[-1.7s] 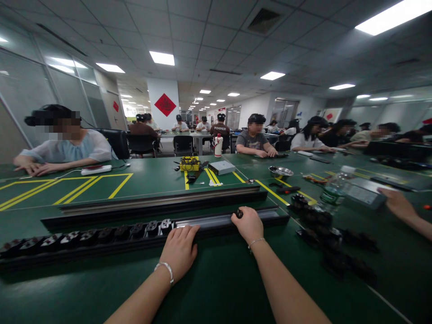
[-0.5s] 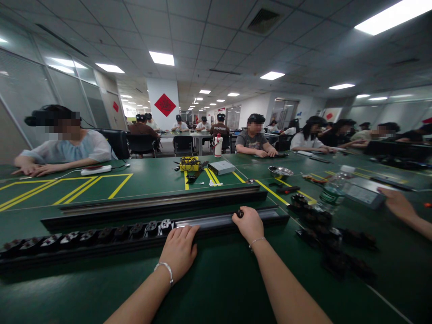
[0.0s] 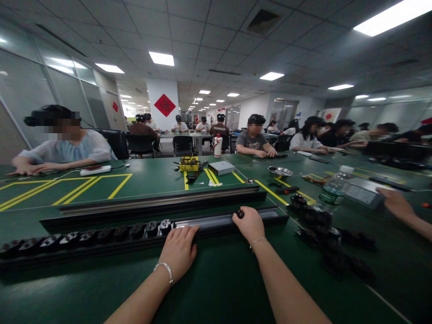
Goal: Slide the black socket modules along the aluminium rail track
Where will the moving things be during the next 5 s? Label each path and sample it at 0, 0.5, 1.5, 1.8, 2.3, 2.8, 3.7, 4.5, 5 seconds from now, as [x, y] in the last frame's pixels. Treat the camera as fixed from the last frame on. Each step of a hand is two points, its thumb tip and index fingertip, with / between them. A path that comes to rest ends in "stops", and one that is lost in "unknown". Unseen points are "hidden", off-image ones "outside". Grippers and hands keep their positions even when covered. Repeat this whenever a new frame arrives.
right hand: [237, 214]/[239, 216] [238, 214]/[239, 215] [239, 214]/[241, 214] [240, 213]/[242, 214] [241, 213]/[243, 214] [241, 214]/[244, 214] [242, 213]/[244, 215] [242, 212]/[245, 209] [243, 212]/[245, 210]

